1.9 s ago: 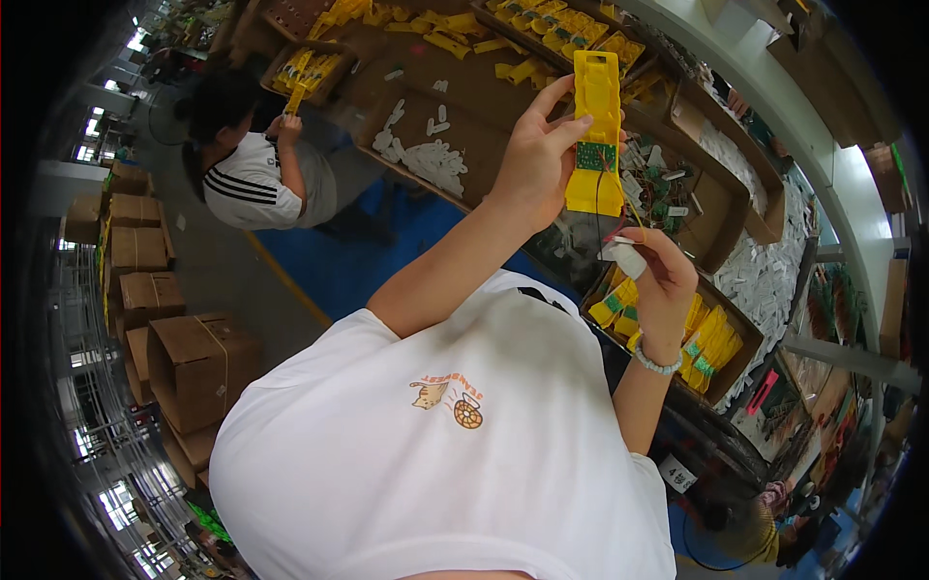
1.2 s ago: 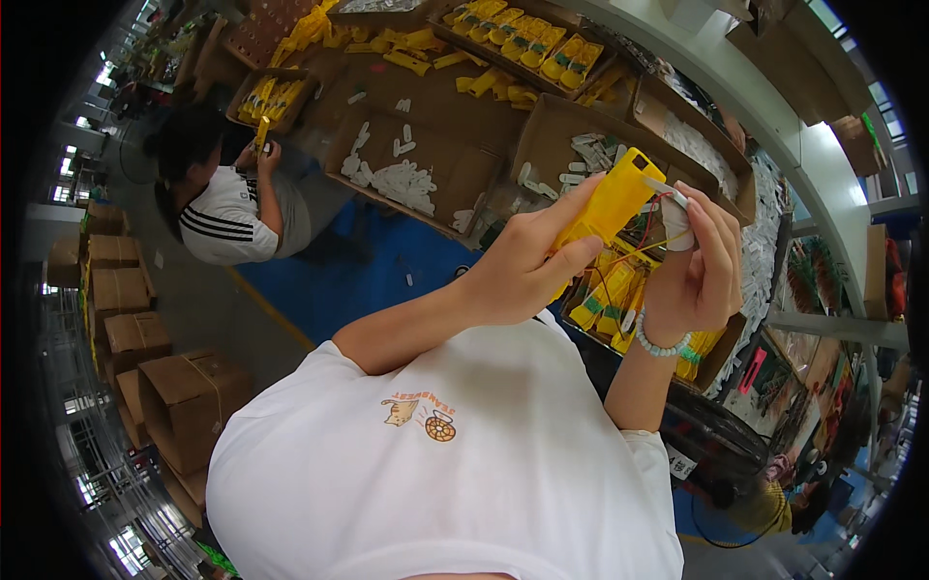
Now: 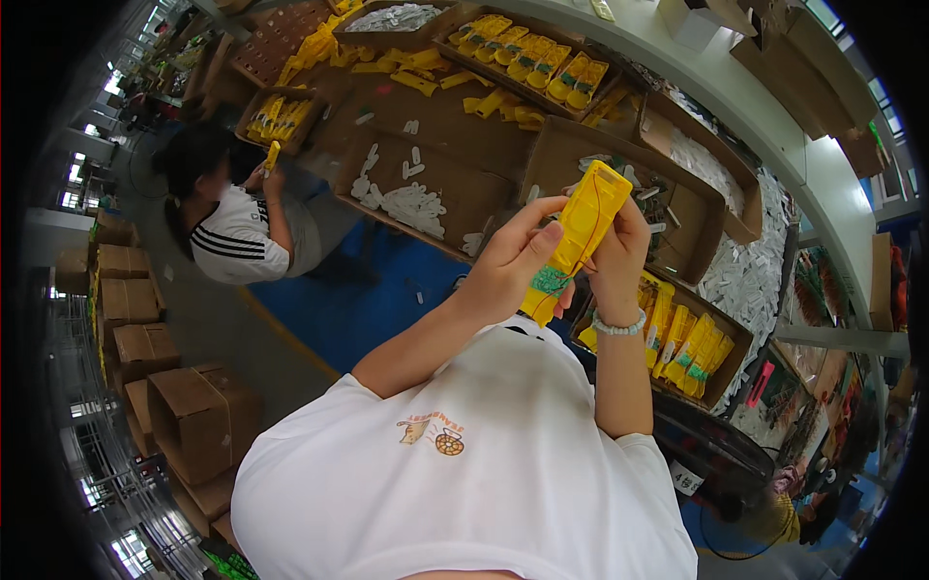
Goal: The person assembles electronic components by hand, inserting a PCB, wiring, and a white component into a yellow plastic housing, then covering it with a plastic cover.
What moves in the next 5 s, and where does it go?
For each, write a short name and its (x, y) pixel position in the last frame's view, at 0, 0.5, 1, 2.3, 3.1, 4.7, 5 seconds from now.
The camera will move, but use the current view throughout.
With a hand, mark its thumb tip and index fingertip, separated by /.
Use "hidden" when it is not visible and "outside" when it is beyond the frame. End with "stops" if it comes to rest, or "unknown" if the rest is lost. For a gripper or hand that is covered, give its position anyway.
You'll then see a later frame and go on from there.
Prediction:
yellow plastic housing: (576, 239) (519, 188) (466, 155) (314, 215) (413, 144) (518, 229) (529, 231)
green circuit board with wires: (550, 281) (499, 228) (460, 179) (317, 222) (415, 169) hidden hidden
small white plastic cover: hidden hidden hidden hidden (438, 166) (518, 263) (530, 262)
left hand: (557, 228)/(580, 210) (500, 182)/(516, 165) (455, 142)/(477, 144) (298, 205)/(317, 203) (398, 135)/(420, 130) (502, 217)/(512, 200) (522, 221)/(527, 207)
right hand: (594, 207)/(590, 185) (541, 189)/(538, 162) (493, 177)/(495, 158) (458, 213)/(455, 202) (451, 163)/(458, 145) (537, 259)/(530, 238) (544, 257)/(536, 241)

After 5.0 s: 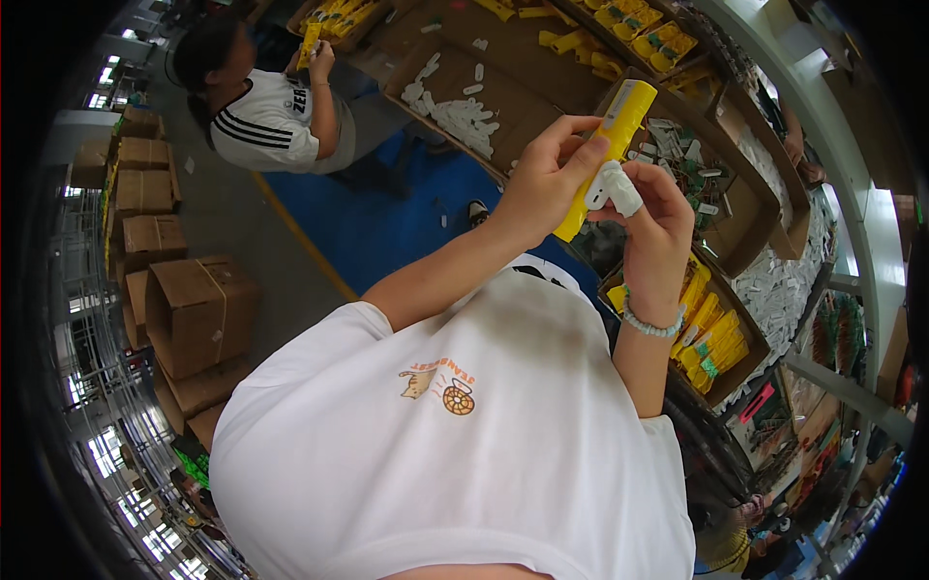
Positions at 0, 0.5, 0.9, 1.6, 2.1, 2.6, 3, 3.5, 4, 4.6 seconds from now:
small white plastic cover: (601, 187) (612, 192) (611, 197) (613, 198) (615, 189) (613, 192) (620, 196) (612, 196) (602, 197) (592, 192)
left hand: (603, 142)/(607, 133) (603, 138)/(613, 142) (600, 147)/(611, 144) (602, 148)/(609, 142) (606, 141)/(613, 139) (606, 147)/(611, 142) (612, 149)/(614, 141) (608, 150)/(614, 143) (599, 151)/(602, 143) (585, 145)/(590, 136)
right hand: (618, 186)/(613, 168) (632, 193)/(620, 176) (626, 197)/(619, 183) (620, 199)/(612, 191) (627, 193)/(625, 175) (629, 195)/(630, 169) (632, 199)/(631, 180) (626, 197)/(625, 179) (616, 197)/(616, 179) (606, 191)/(606, 176)

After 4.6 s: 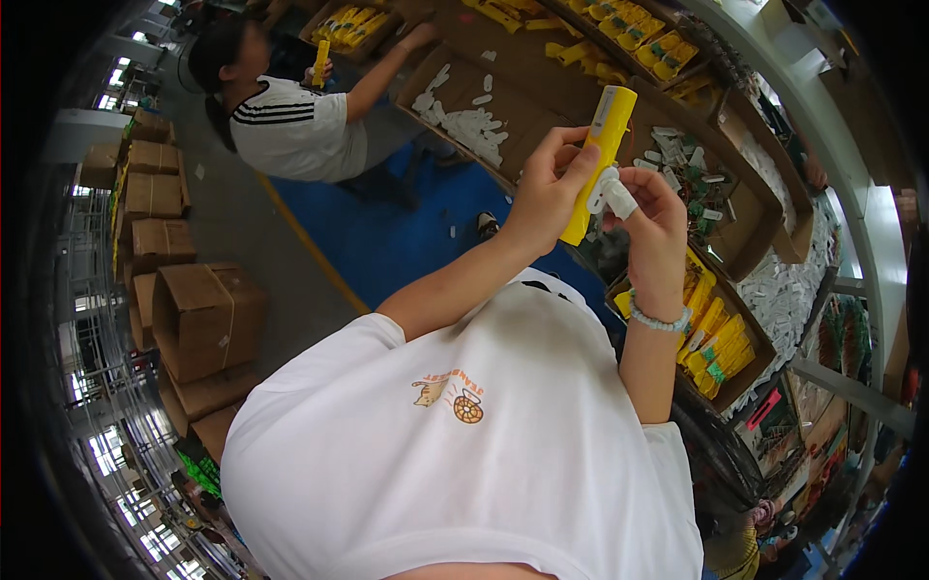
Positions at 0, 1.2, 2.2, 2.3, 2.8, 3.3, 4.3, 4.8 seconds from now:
yellow plastic housing: (598, 162) (551, 83) (624, 159) (637, 180) (743, 353) hidden hidden hidden
green circuit board with wires: hidden (547, 116) (605, 180) hidden hidden hidden hidden hidden
green circuit board with wires: hidden hidden hidden hidden hidden hidden (731, 184) (694, 150)
left hand: (593, 146)/(598, 138) (523, 67)/(568, 71) (617, 146)/(637, 163) (628, 169)/(646, 180) (631, 211)/(638, 214) (600, 210)/(605, 205) (575, 173)/(580, 164) (664, 138)/(678, 121)
right hand: (615, 190)/(614, 176) (559, 145)/(580, 125) (592, 178)/(617, 180) (600, 191)/(626, 196) (718, 353)/(722, 368) (739, 285)/(745, 280) (747, 181)/(755, 175) (714, 164)/(716, 140)

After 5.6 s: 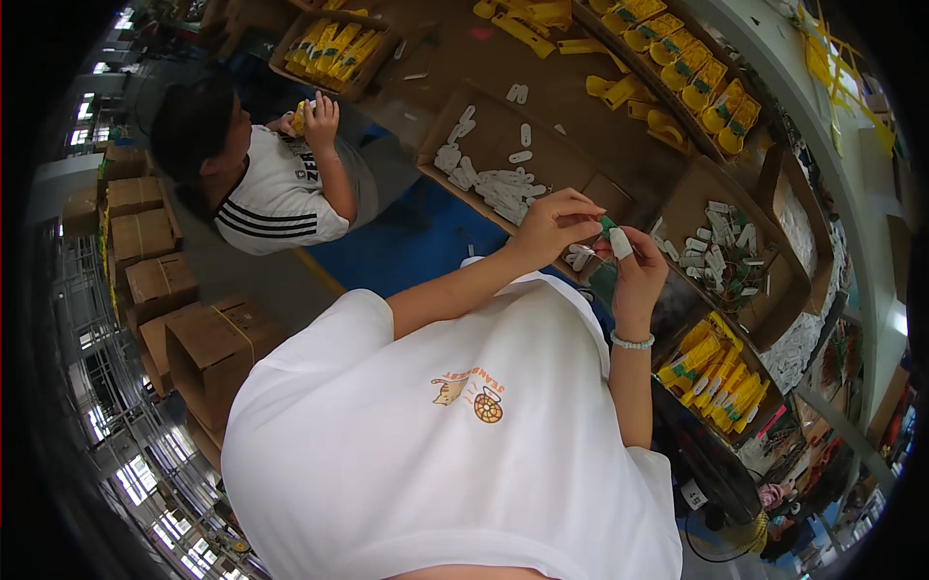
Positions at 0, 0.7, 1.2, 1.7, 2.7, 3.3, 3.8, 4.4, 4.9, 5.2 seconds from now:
yellow plastic housing: (614, 91) (614, 91) (606, 94) (607, 103) (708, 287) (731, 327) (744, 343) (745, 352) (745, 362) (742, 367)
green circuit board with wires: (607, 226) (601, 246) (621, 305) (627, 285) (681, 317) (704, 349) (713, 361) (715, 370) (714, 376) (711, 387)
left hand: (591, 222)/(598, 207) (519, 159)/(521, 148) (624, 109)/(622, 99) (604, 90)/(597, 81) (733, 243)/(740, 217) (708, 332)/(730, 307) (713, 353)/(742, 327) (708, 362)/(740, 336) (705, 370)/(739, 346) (702, 375)/(737, 352)
right hand: (620, 237)/(617, 228) (617, 257)/(616, 249) (629, 317)/(631, 310) (638, 300)/(641, 291) (692, 328)/(694, 314) (721, 353)/(718, 342) (726, 362)/(724, 349) (723, 372)/(726, 361) (722, 380)/(724, 368) unknown

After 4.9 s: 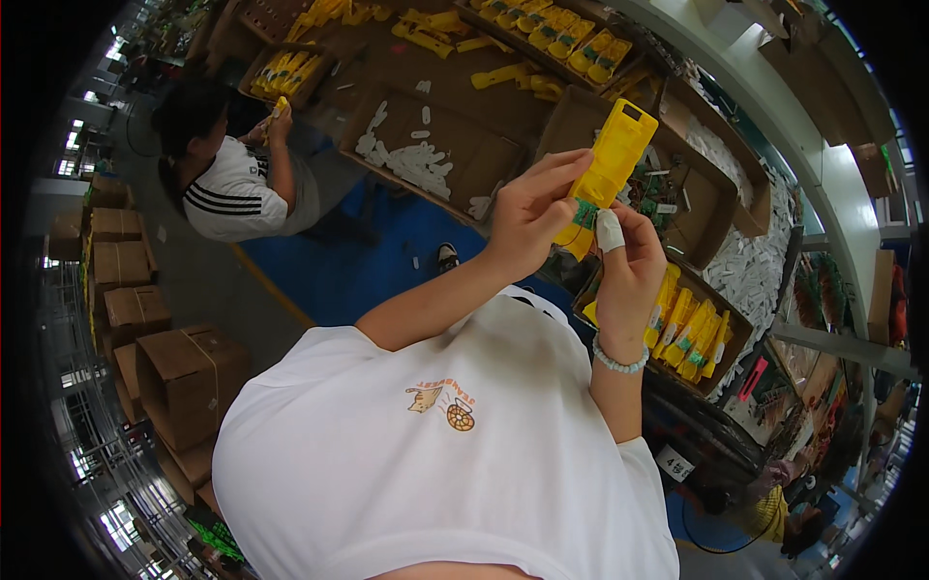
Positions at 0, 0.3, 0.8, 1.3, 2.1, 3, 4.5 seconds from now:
yellow plastic housing: (607, 175) (605, 180) (606, 183) (615, 189) (578, 136) (474, 49) (432, 110)
green circuit board with wires: (586, 215) (583, 221) (582, 225) (591, 228) (559, 171) (455, 78) (404, 145)
left hand: (567, 204)/(589, 160) (566, 210)/(588, 165) (565, 214)/(588, 167) (574, 218)/(594, 170) (543, 156)/(565, 112) (458, 51)/(472, 28) (399, 84)/(433, 110)

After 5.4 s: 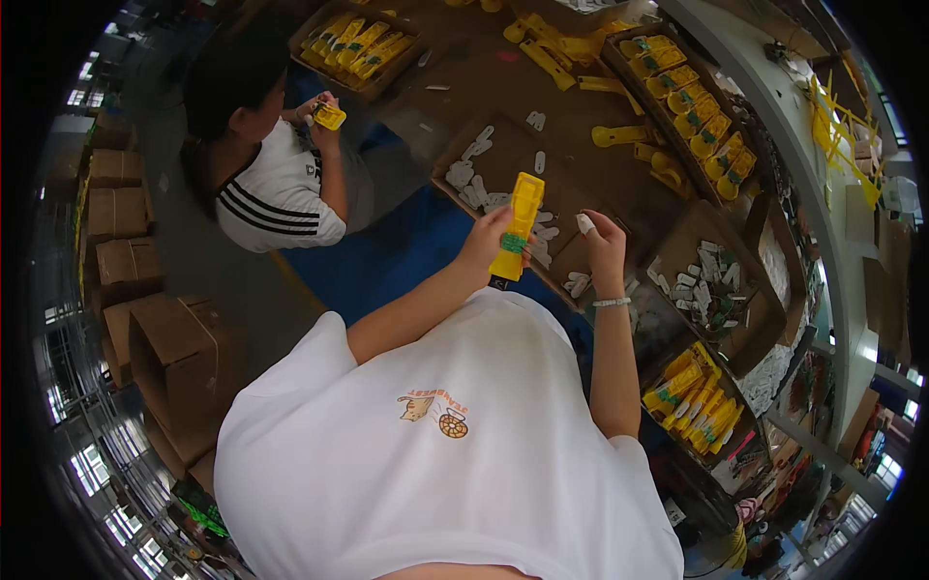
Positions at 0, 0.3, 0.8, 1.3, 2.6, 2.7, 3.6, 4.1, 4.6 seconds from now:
yellow plastic housing: (518, 226) (417, 233) (473, 188) (683, 250) (746, 412) (744, 410) (748, 420) (751, 397) (715, 391)
green circuit board with wires: (512, 244) (423, 249) (481, 216) (669, 283) hidden hidden hidden (732, 416) (702, 407)
small white plastic cover: hidden (529, 187) (587, 189) (678, 311) (727, 430) (727, 428) (731, 439) hidden hidden
left hand: (526, 211)/(540, 219) (401, 222)/(418, 220) (462, 179)/(479, 168) (696, 245)/(695, 220) (752, 421)/(757, 386) (750, 417)/(755, 385) (750, 425)/(759, 395) (753, 384)/(763, 388) (676, 367)/(677, 351)
right hand: (579, 225)/(582, 212) (536, 192)/(536, 180) (587, 200)/(588, 185) (691, 329)/(699, 305) (735, 433)/(746, 419) (734, 433)/(743, 420) (738, 440)/(742, 435) (729, 436)/(746, 424) (695, 407)/(708, 407)

